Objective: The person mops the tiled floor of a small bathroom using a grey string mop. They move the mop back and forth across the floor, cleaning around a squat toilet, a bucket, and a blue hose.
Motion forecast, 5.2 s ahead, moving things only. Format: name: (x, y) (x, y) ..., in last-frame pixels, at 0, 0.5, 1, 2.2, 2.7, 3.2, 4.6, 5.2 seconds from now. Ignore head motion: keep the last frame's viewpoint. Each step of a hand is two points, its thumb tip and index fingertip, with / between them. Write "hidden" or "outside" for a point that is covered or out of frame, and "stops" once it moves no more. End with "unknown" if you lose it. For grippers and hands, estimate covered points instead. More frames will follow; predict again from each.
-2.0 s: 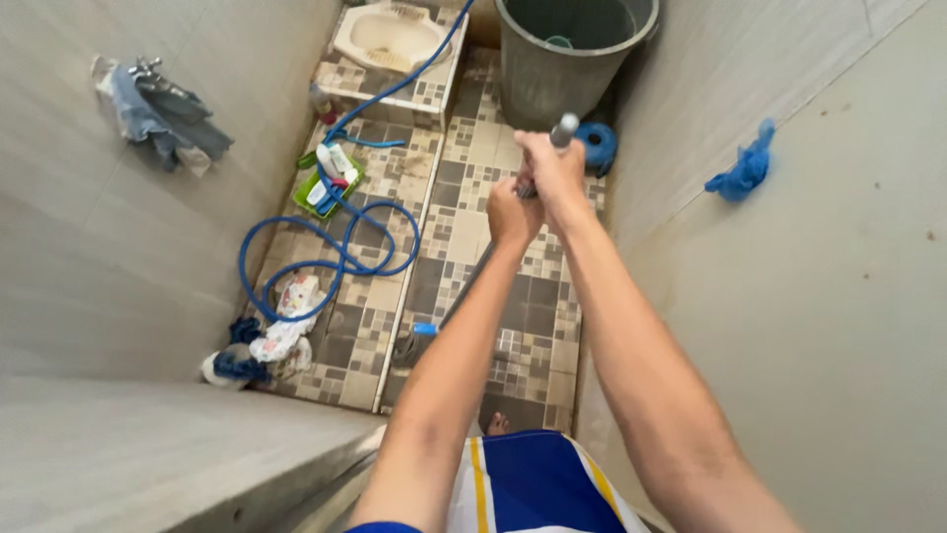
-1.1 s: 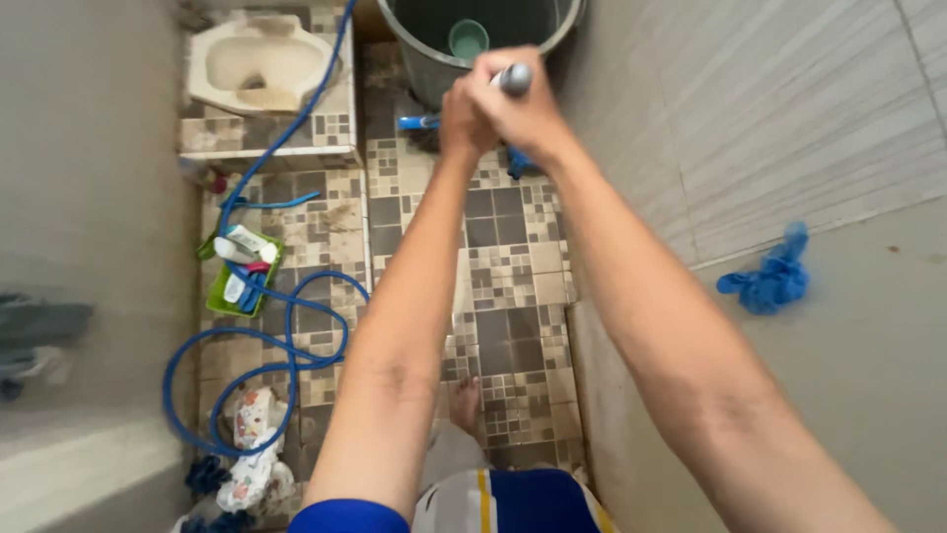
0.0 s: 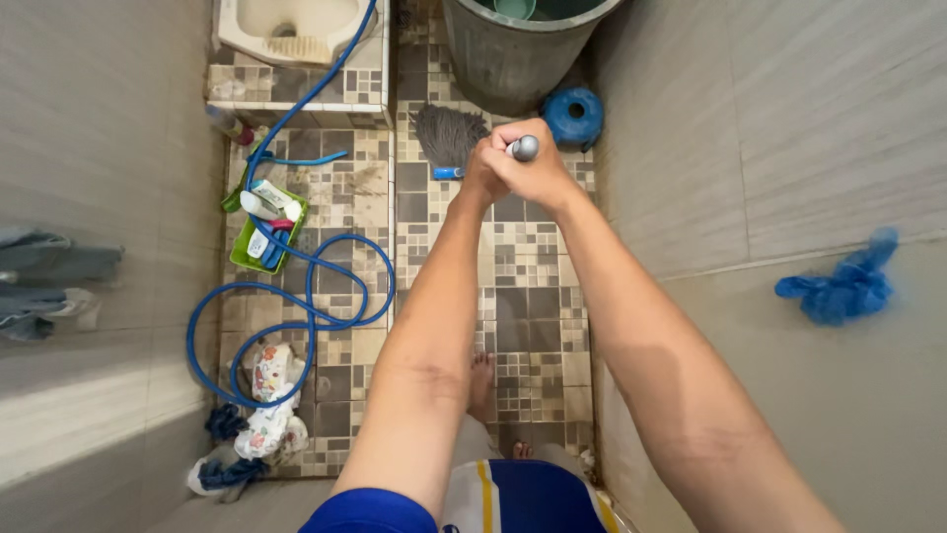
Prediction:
grey string mop: (457, 144) (457, 162) (457, 193) (460, 313) (454, 372) (438, 402) outside outside
left hand: (526, 162)/(517, 152) (530, 172)/(517, 159) (536, 185)/(518, 170) (543, 266)/(526, 246) (536, 329)/(522, 307) (523, 354)/(504, 335) (526, 461)/(510, 430) (536, 532)/(520, 500)
right hand: (486, 154)/(510, 165) (484, 164)/(511, 177) (492, 180)/(517, 196) (501, 301)/(516, 324) (485, 376)/(503, 397) (465, 424)/(491, 444) outside outside

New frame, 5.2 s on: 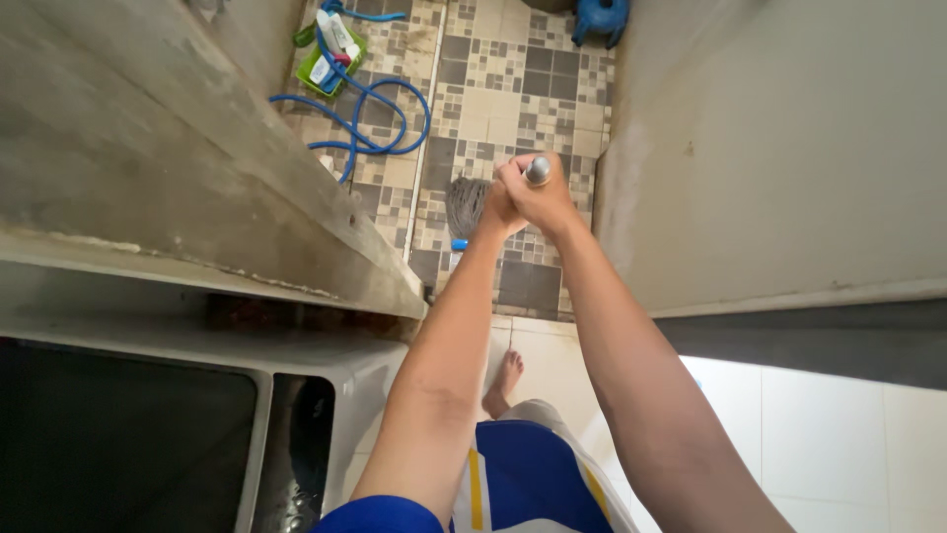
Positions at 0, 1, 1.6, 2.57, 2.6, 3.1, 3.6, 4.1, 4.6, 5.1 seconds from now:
grey string mop: (469, 210) (455, 248) (454, 255) outside outside outside outside outside outside outside
left hand: (543, 194)/(533, 179) (535, 221)/(523, 221) (532, 222)/(521, 230) outside outside outside outside (605, 16)/(597, 9) (608, 23)/(595, 16) (608, 32)/(598, 26)
right hand: (500, 164)/(511, 191) (491, 186)/(502, 216) (497, 182)/(504, 208) outside outside outside outside outside outside outside

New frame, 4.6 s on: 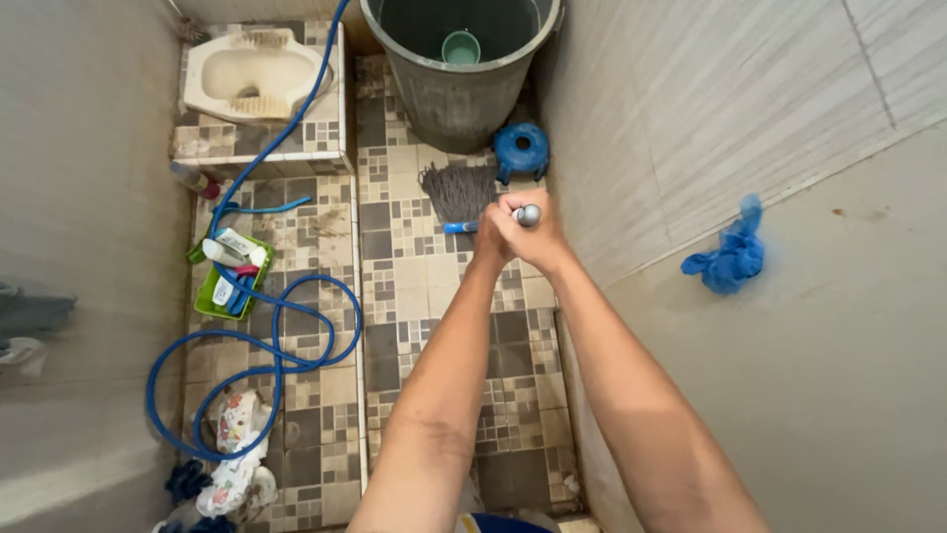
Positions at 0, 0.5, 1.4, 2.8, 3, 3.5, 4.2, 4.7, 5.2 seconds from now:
grey string mop: (465, 198) (468, 227) (469, 281) (475, 351) (475, 353) (467, 397) (474, 474) (479, 512) outside
left hand: (536, 228)/(519, 218) (538, 235)/(526, 227) (544, 264)/(531, 244) (549, 336)/(540, 325) (548, 339)/(531, 324) (555, 371)/(535, 349) (568, 433)/(549, 404) (571, 463)/(552, 434) (558, 501)/(554, 479)
right hand: (493, 211)/(515, 228) (500, 225)/(523, 241) (504, 257)/(525, 277) (506, 374)/(528, 390) (508, 376)/(531, 390) (508, 415)/(527, 434) (522, 501)/(542, 525) outside outside

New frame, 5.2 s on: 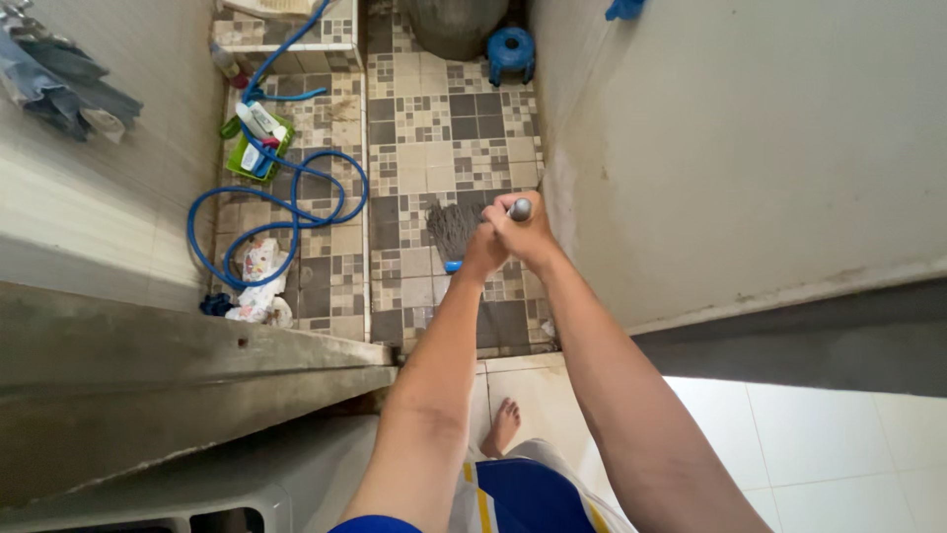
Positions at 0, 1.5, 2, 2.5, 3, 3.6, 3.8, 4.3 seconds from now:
grey string mop: (460, 234) (451, 286) (447, 303) (447, 312) (448, 285) (494, 53) outside (495, 18)
left hand: (520, 228)/(518, 221) (516, 248)/(511, 257) (522, 253)/(512, 267) (525, 257)/(515, 272) (525, 205)/(523, 205) outside outside (541, 49)/(542, 41)
right hand: (488, 211)/(503, 230) (482, 216)/(498, 240) (480, 216)/(492, 236) (483, 217)/(494, 237) (496, 153)/(505, 171) outside outside outside

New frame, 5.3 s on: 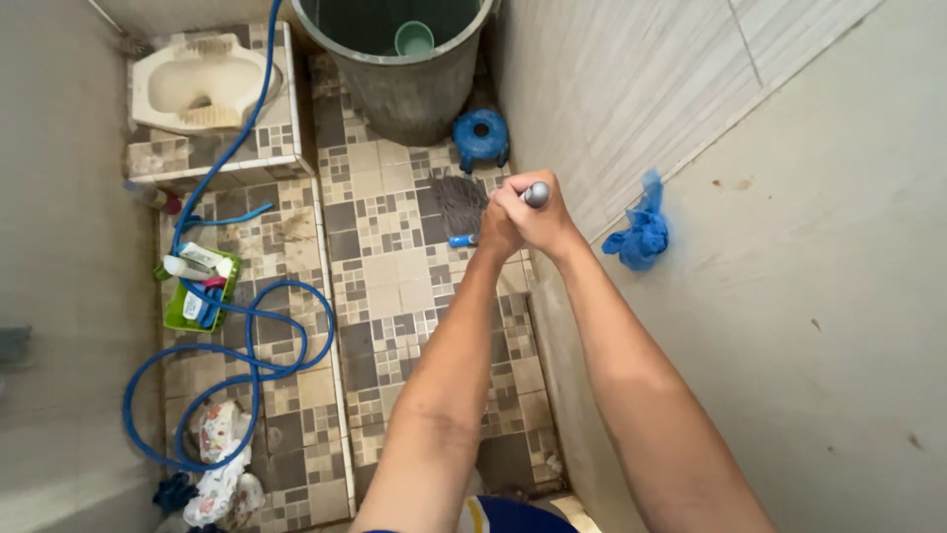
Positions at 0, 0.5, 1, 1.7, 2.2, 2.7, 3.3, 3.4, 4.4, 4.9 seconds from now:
grey string mop: (465, 212) (476, 241) (482, 270) (488, 349) (490, 382) (499, 433) (527, 506) (529, 512) outside outside
left hand: (539, 207)/(527, 199) (547, 233)/(534, 218) (553, 256)/(537, 240) (557, 312)/(544, 291) (567, 352)/(544, 326) (585, 396)/(571, 375) (609, 448)/(587, 416) (609, 452)/(590, 421) (608, 474)/(591, 458) (610, 494)/(594, 484)
right hand: (496, 193)/(515, 212) (511, 229)/(527, 248) (519, 256)/(537, 279) (526, 338)/(547, 360) (526, 390)/(548, 412) (549, 448)/(563, 469) (581, 532)/outside outside outside outside

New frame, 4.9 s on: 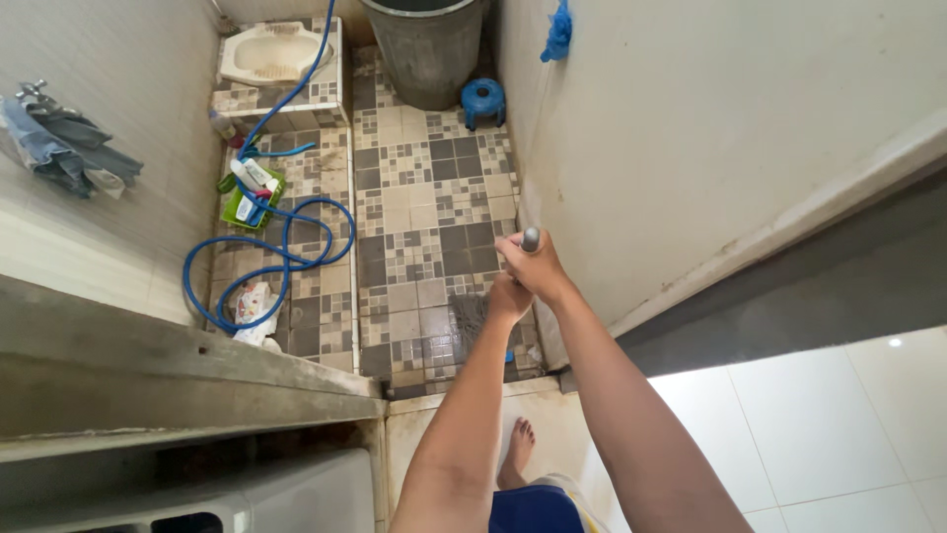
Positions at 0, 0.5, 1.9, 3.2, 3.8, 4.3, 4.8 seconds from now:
grey string mop: (473, 318) (467, 330) (471, 108) (475, 212) (480, 257) (359, 145) (249, 177)
left hand: (535, 277)/(527, 280) (537, 274)/(526, 284) (506, 153)/(503, 151) (541, 171)/(537, 180) (513, 168)/(509, 185) (348, 41)/(341, 40) (215, 91)/(211, 91)
right hand: (499, 242)/(509, 262) (500, 233)/(510, 252) (472, 106)/(491, 119) (510, 123)/(519, 137) (467, 114)/(484, 124) outside (7, 31)/(90, 68)

